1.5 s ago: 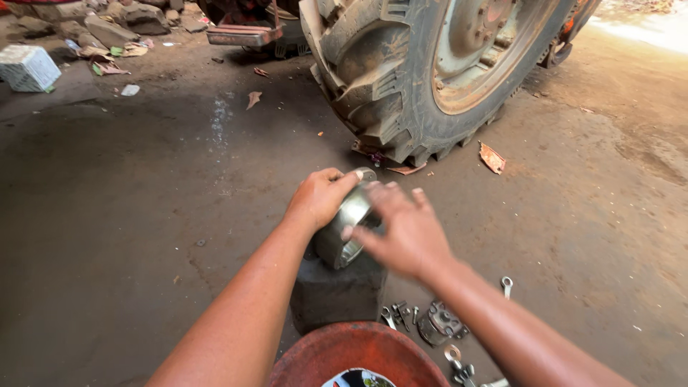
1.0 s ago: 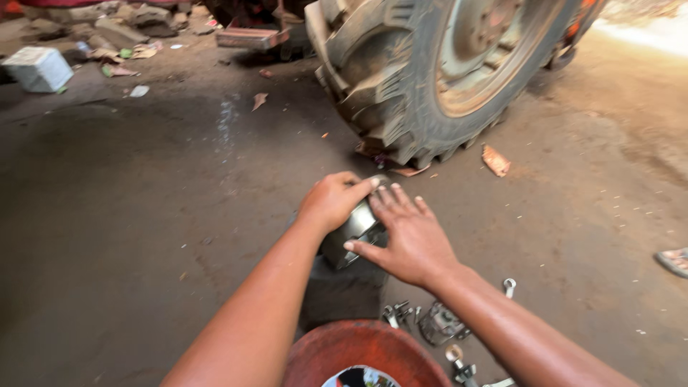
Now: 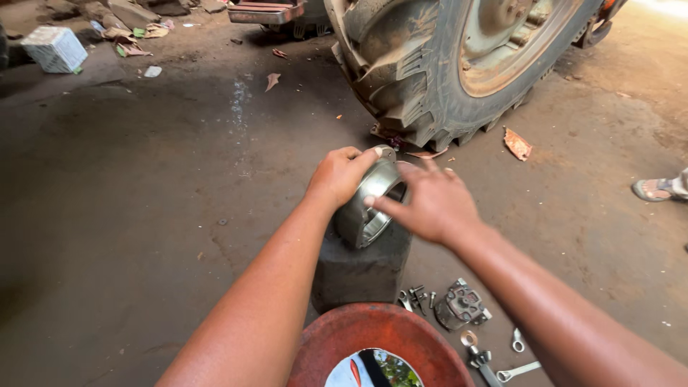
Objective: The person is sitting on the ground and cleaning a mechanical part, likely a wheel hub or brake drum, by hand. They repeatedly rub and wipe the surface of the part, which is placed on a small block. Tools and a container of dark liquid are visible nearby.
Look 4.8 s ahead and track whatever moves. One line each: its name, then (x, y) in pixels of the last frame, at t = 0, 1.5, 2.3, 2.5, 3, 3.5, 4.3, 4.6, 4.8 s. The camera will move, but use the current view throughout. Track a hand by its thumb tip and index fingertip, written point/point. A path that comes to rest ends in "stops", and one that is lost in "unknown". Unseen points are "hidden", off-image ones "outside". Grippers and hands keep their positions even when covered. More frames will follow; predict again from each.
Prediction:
right hand: (364, 213)/(398, 166) (353, 221)/(396, 165) (355, 217)/(385, 165) (352, 227)/(382, 169) (365, 222)/(398, 168) (361, 216)/(392, 167) (357, 214)/(379, 171) (348, 228)/(372, 176) (351, 230)/(378, 177)

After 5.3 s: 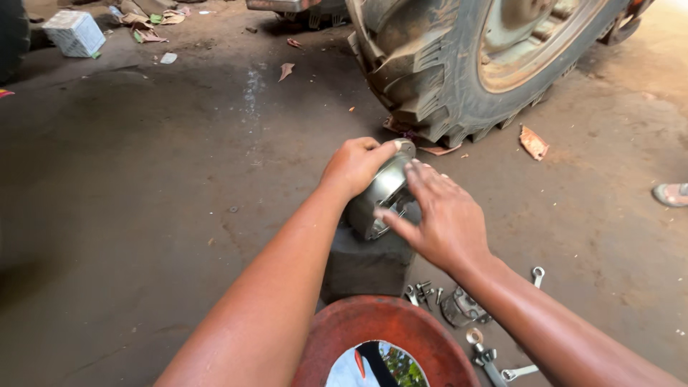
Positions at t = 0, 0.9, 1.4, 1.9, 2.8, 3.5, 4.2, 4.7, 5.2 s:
round flanged steel housing with bearing: (381, 189) (369, 192) (371, 191) (375, 192) (370, 194) (379, 190) (395, 194) (378, 208) (375, 207)
small dark piece of sandpaper: hidden hidden hidden hidden hidden (416, 196) (424, 202) (446, 202) (448, 204)
left hand: (391, 147)/(378, 156) (391, 150)/(378, 158) (388, 148)/(378, 158) (391, 150)/(379, 161) (389, 155)/(378, 163) (390, 164)/(372, 154) (395, 193)/(373, 166) (399, 262)/(406, 211) (364, 197)/(342, 174)
right hand: (377, 224)/(403, 174) (372, 217)/(393, 179) (377, 216)/(395, 174) (372, 214)/(389, 180) (381, 210)/(392, 182) (434, 199)/(422, 192) (431, 205)/(419, 200) (461, 204)/(448, 200) (456, 207)/(451, 198)

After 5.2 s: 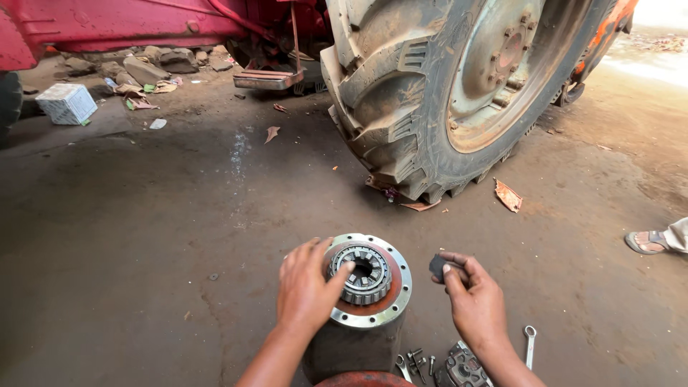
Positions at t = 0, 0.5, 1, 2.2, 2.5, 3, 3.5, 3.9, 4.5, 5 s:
small dark piece of sandpaper: (440, 266) (403, 257) (435, 248) hidden hidden hidden hidden hidden hidden hidden
left hand: (353, 263)/(330, 238) (402, 270)/(394, 261) (356, 238)/(351, 239) (385, 270)/(356, 242) stops
right hand: (448, 269)/(443, 258) (423, 260)/(415, 253) (444, 259)/(437, 251) (396, 357)/(392, 299) (397, 353)/(397, 294) (405, 353)/(403, 291) (402, 332)/(404, 275) (405, 338)/(400, 278) (404, 335)/(404, 279) (412, 336)/(410, 277)

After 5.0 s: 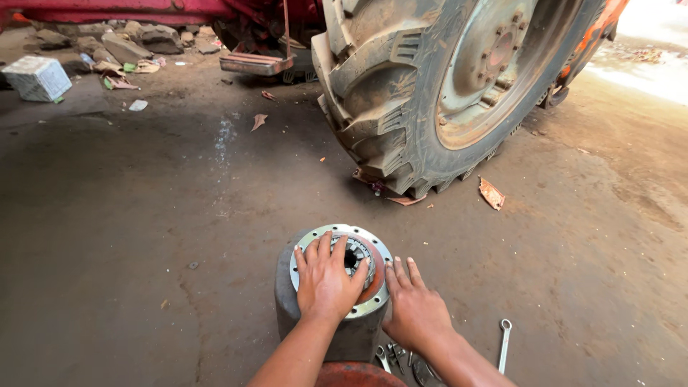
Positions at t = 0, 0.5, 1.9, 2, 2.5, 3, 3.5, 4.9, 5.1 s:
right hand: (393, 327)/(393, 268) (403, 310)/(390, 257) (392, 312)/(390, 255) (391, 315)/(390, 258) (388, 330)/(387, 265) (371, 359)/(373, 288) (371, 367)/(375, 296) (365, 356)/(370, 292) (368, 349)/(373, 288)

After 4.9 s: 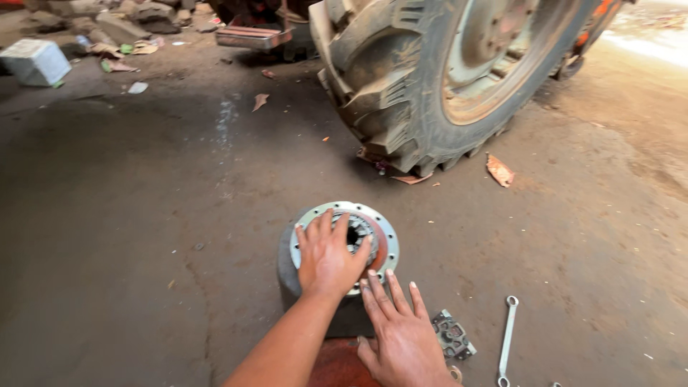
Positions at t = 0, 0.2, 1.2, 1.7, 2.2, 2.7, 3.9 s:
left hand: (368, 237)/(343, 210) (368, 237)/(344, 210) (368, 241)/(344, 213) (366, 240)/(343, 215) (358, 231)/(345, 216) (360, 235)/(346, 218) (335, 222)/(331, 223)
right hand: (369, 329)/(374, 268) (372, 323)/(378, 264) (388, 309)/(393, 251) (388, 306)/(392, 248) (390, 302)/(394, 245) (399, 297)/(393, 238) (394, 293)/(392, 236)

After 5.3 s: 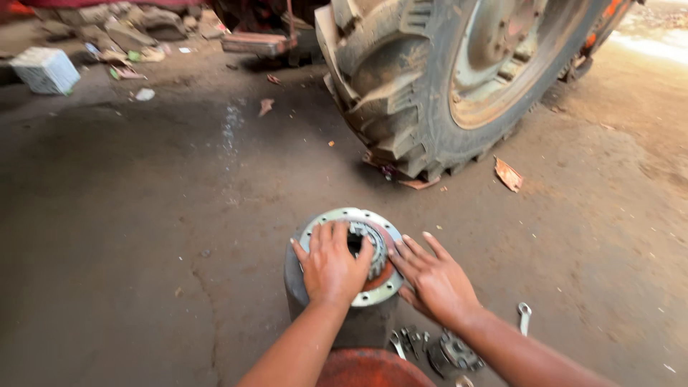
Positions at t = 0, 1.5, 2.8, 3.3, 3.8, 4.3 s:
round flanged steel housing with bearing: (353, 256) (352, 249) (351, 238) (356, 239) stops
left hand: (368, 239)/(344, 224) (377, 235)/(348, 212) (381, 229)/(351, 206) (382, 230)/(351, 206) stops
right hand: (402, 289)/(393, 247) (394, 293)/(401, 222) (397, 285)/(404, 217) (398, 289)/(400, 222) (400, 301)/(400, 231) (403, 299)/(402, 230)

